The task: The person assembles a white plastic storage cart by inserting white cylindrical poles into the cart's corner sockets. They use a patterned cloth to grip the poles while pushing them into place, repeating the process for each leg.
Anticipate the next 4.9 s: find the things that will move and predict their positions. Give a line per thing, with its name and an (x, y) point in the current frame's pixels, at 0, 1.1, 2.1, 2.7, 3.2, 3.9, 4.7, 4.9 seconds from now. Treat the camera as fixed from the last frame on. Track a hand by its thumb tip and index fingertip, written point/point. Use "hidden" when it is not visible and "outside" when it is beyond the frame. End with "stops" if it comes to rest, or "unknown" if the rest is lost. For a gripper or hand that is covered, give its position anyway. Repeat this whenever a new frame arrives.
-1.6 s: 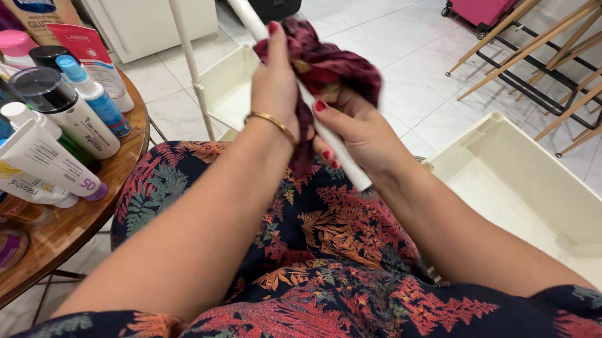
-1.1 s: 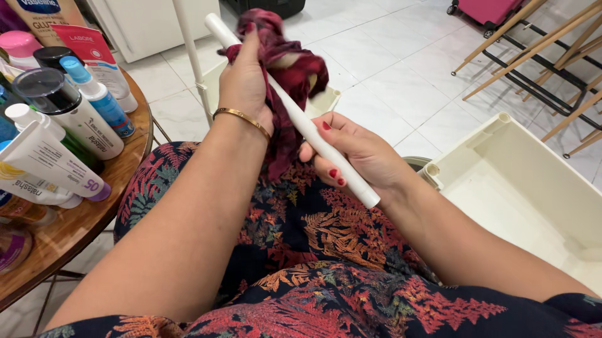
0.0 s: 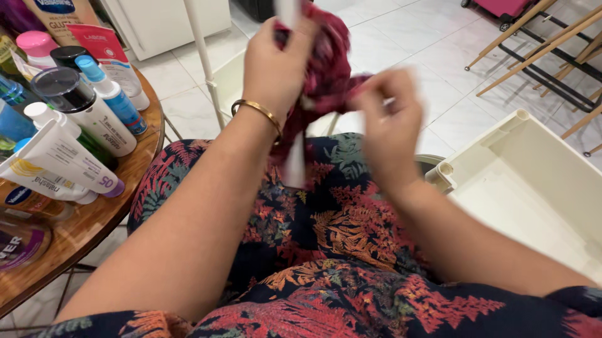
maroon patterned cloth: (320, 75) (338, 162) (385, 196) (365, 196) (332, 207) (293, 185) (303, 184) (303, 183)
white plastic pole: (293, 89) (376, 73) (382, 88) (382, 96) (363, 115) (343, 113) (301, 161) (323, 132)
left hand: (318, 18)/(307, 38) (377, 108)/(359, 125) (371, 105)/(383, 140) (375, 121)/(384, 146) (357, 153)/(333, 157) (309, 154)/(297, 142) (343, 147)/(320, 151) (340, 151)/(321, 153)
right hand: (355, 83)/(361, 90) outside/(435, 5) outside/(429, 11) outside/(423, 10) (433, 30)/(407, 51) (431, 47)/(414, 68) (340, 102)/(344, 109) (364, 81)/(365, 90)

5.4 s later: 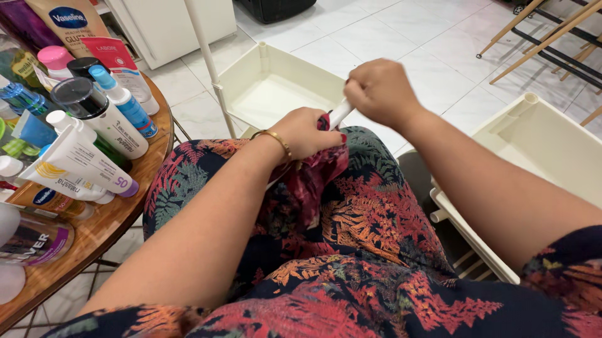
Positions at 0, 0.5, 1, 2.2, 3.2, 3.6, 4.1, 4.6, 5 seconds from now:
maroon patterned cloth: (312, 174) (316, 140) (265, 110) (274, 131) (311, 123) (268, 108) (288, 98) (341, 169) (328, 185)
white plastic pole: (320, 133) (290, 154) (287, 138) (290, 142) (282, 106) (293, 133) (274, 103) (317, 149) (349, 107)
left hand: (339, 140)/(329, 140) (315, 76)/(309, 82) (207, 51)/(233, 64) (231, 64)/(239, 71) (278, 68)/(282, 78) (229, 63)/(215, 67) (230, 33)/(251, 51) (354, 125)/(340, 130) (342, 150)/(327, 153)
right hand: (348, 83)/(350, 91) (324, 83)/(334, 58) (308, 145)/(302, 154) (317, 157)/(322, 156) (307, 143)/(320, 131) (329, 148)/(332, 153) (308, 131)/(316, 138) (352, 51)/(342, 81) (387, 26)/(380, 56)

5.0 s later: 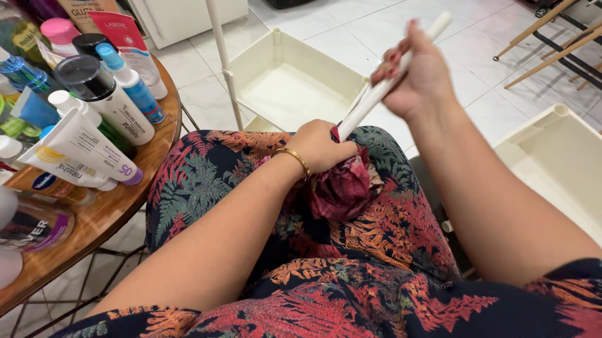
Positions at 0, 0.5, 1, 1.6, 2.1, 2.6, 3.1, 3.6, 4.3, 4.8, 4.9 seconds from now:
maroon patterned cloth: (339, 186) (324, 187) (328, 181) stops
white plastic pole: (367, 105) (391, 64) (358, 66) (339, 76) (334, 74) (329, 70) (324, 71) (326, 76) stops
left hand: (356, 150)/(339, 152) (336, 154)/(312, 138) (329, 134)/(325, 125) (327, 134)/(322, 128) (321, 132)/(319, 127) (320, 130)/(318, 125) (318, 132)/(315, 127) stops
right hand: (416, 21)/(405, 53) (426, 1)/(423, 33) (362, 21)/(368, 48) (327, 45)/(337, 66) (322, 52)/(324, 68) (319, 34)/(335, 46) (327, 48)/(337, 57) (317, 37)/(325, 49) (306, 61)/(322, 68) (309, 56)/(322, 66) (310, 55)/(320, 68)

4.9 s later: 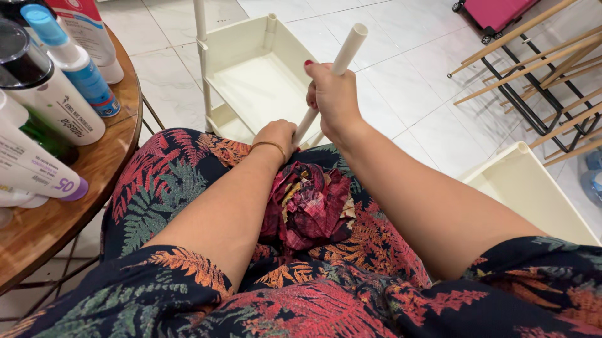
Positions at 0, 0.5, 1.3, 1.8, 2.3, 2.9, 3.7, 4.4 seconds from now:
right hand: (308, 64)/(317, 80) (323, 30)/(341, 56) outside/(345, 28) (322, 29)/(344, 52) (320, 20)/(335, 47) (322, 41)/(322, 64) (307, 52)/(317, 71) (296, 90)/(306, 104)

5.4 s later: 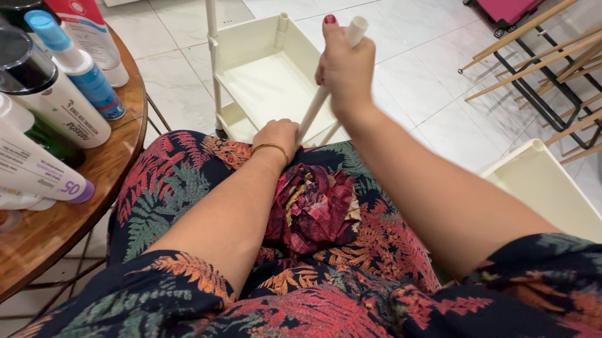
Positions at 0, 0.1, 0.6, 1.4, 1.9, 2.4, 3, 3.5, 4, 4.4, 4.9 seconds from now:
maroon patterned cloth: (313, 208) (313, 208) (313, 208) (313, 208) (313, 208) (313, 208) (321, 212) (358, 173) (398, 143) (470, 116) (402, 82)
white plastic pole: (325, 86) (325, 90) (320, 75) (325, 66) (317, 76) (258, 49) (272, 48) stops
white plastic pole: hidden hidden hidden hidden hidden hidden hidden (472, 285) (535, 236) (477, 188) (417, 184)
white plastic storage cart: (277, 83) (277, 83) (277, 83) (277, 83) (277, 83) (287, 81) (304, 88) stops
left hand: (296, 143)/(297, 137) (296, 143)/(296, 137) (293, 140)/(289, 133) (293, 140)/(290, 135) (295, 135)/(284, 130) (253, 111)/(253, 110) (362, 171)/(356, 161) (384, 115)/(360, 125) (396, 62)/(420, 88) (447, 31)/(481, 79) outside/(420, 7)
right hand: (328, 20)/(326, 55) (333, 15)/(326, 49) (305, 54)/(330, 58) (303, 41)/(321, 56) (310, 21)/(307, 49) (302, 70)/(329, 38) (374, 174)/(370, 172) (468, 262)/(471, 253) (533, 234)/(534, 233) (482, 128)/(491, 87) (416, 146)/(393, 148)

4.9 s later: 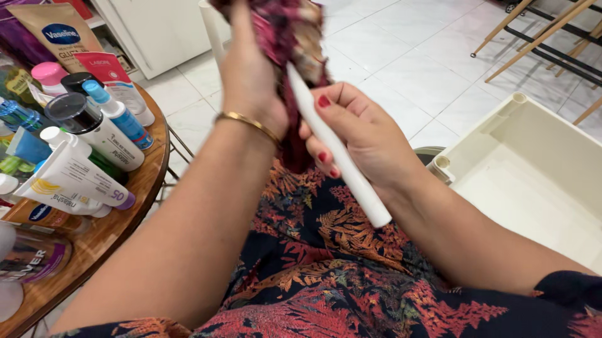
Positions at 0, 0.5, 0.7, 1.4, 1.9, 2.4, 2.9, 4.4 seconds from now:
maroon patterned cloth: (292, 56) (288, 81) (326, 100) (333, 142) (332, 159) (329, 161) (339, 159) (338, 126)
white plastic pole: (315, 117) (273, 135) (294, 154) (305, 145) (336, 130) (361, 102) (382, 83) (308, 152)
left hand: outside/(298, 9) (263, 34)/(275, 63) (318, 57)/(323, 78) (346, 107)/(335, 119) (353, 122)/(343, 149) (357, 127)/(360, 125) (369, 118)/(361, 136) (353, 78)/(361, 100)
right hand: (325, 98)/(316, 106) (308, 95)/(305, 96) (343, 46)/(332, 58) (383, 46)/(368, 59) (414, 29)/(397, 48) (446, 3)/(421, 30) outside/(444, 0) (364, 24)/(350, 49)

